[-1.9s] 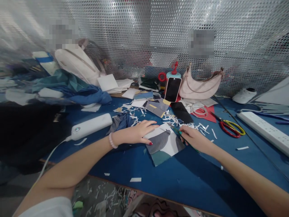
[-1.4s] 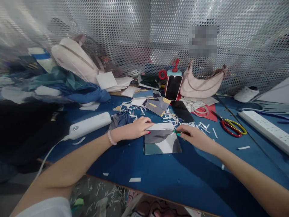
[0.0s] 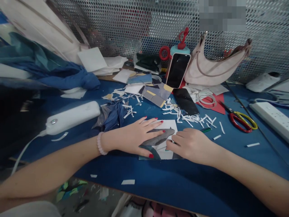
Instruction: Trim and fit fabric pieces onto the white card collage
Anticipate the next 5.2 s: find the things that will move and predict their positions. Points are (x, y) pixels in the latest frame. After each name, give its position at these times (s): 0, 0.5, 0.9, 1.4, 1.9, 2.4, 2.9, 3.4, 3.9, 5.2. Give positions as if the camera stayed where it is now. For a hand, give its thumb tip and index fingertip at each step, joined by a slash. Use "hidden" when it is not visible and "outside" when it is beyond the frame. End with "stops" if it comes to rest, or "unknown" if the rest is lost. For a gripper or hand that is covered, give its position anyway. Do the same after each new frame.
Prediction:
green utility knife: (192, 134) (191, 134) (190, 132) (189, 131) (189, 131) (187, 129) (189, 130) (196, 134) (200, 140) (210, 151)
left hand: (152, 157)/(164, 132) (151, 157)/(164, 132) (150, 157)/(164, 133) (150, 156)/(164, 133) (159, 146)/(166, 130) (158, 145)/(166, 130) (157, 145)/(165, 131) unknown
right hand: (171, 140)/(172, 146) (171, 141)/(171, 145) (169, 142)/(169, 144) (169, 139)/(170, 143) (169, 141)/(171, 144) (167, 140)/(168, 141) (170, 138)/(171, 141) (179, 138)/(179, 145) (188, 142)/(185, 149) (200, 150)/(192, 156)

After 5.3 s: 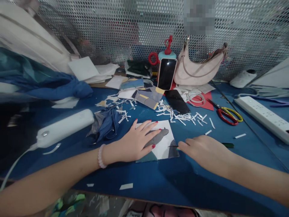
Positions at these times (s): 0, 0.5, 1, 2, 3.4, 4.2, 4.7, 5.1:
green utility knife: (202, 146) (203, 149) (207, 154) (197, 159) (194, 196) (195, 201) (192, 196) (192, 199)
left hand: (153, 145)/(160, 131) (153, 145)/(160, 131) (154, 145)/(160, 131) (152, 143)/(152, 130) (156, 170)/(162, 152) stops
right hand: (193, 146)/(186, 152) (192, 147)/(186, 153) (192, 146)/(189, 156) (187, 149)/(176, 150) (178, 170)/(174, 180) (180, 174)/(181, 189) (184, 178)/(178, 189) (182, 178)/(180, 189)

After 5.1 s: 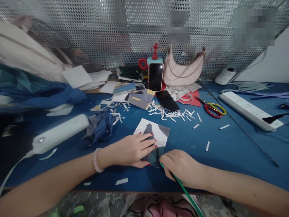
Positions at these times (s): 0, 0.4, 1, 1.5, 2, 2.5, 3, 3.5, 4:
right hand: (173, 168)/(170, 176) (167, 164)/(168, 176) (167, 163)/(168, 172) (167, 162)/(169, 174) (169, 162)/(170, 173) (167, 161)/(168, 172) (167, 163)/(168, 173) (169, 161)/(169, 173) (169, 161)/(170, 172)

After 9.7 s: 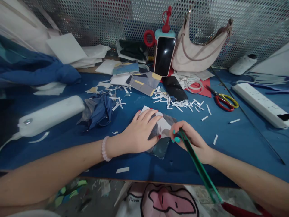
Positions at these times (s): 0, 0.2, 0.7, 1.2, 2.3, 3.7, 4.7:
green utility knife: (194, 157) (211, 150) (203, 152) (200, 154) (201, 150) (203, 145) (198, 151)
left hand: (158, 135)/(161, 118) (158, 136)/(161, 119) (155, 140)/(164, 122) stops
right hand: (174, 138)/(175, 135) (184, 138)/(178, 137) (176, 143)/(173, 144) (175, 145)/(171, 147) (174, 144)/(172, 146) (176, 145)/(176, 146) (171, 145)/(171, 149)

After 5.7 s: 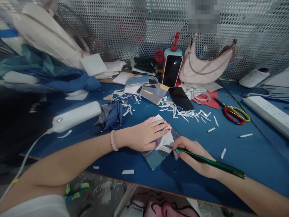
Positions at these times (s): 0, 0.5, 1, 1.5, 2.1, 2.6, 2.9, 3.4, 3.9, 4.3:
green utility knife: (205, 160) (204, 156) (206, 153) (209, 152) (209, 151) (209, 151) (207, 151) (205, 152) (202, 153) (201, 154)
right hand: (177, 151)/(177, 153) (175, 149)/(177, 152) (179, 151)/(179, 152) (183, 152)/(182, 152) (184, 154)/(183, 154) (182, 152)/(183, 152) (182, 152)/(181, 152) (177, 150)/(179, 151) (174, 148)/(177, 150) (173, 147)/(175, 151)

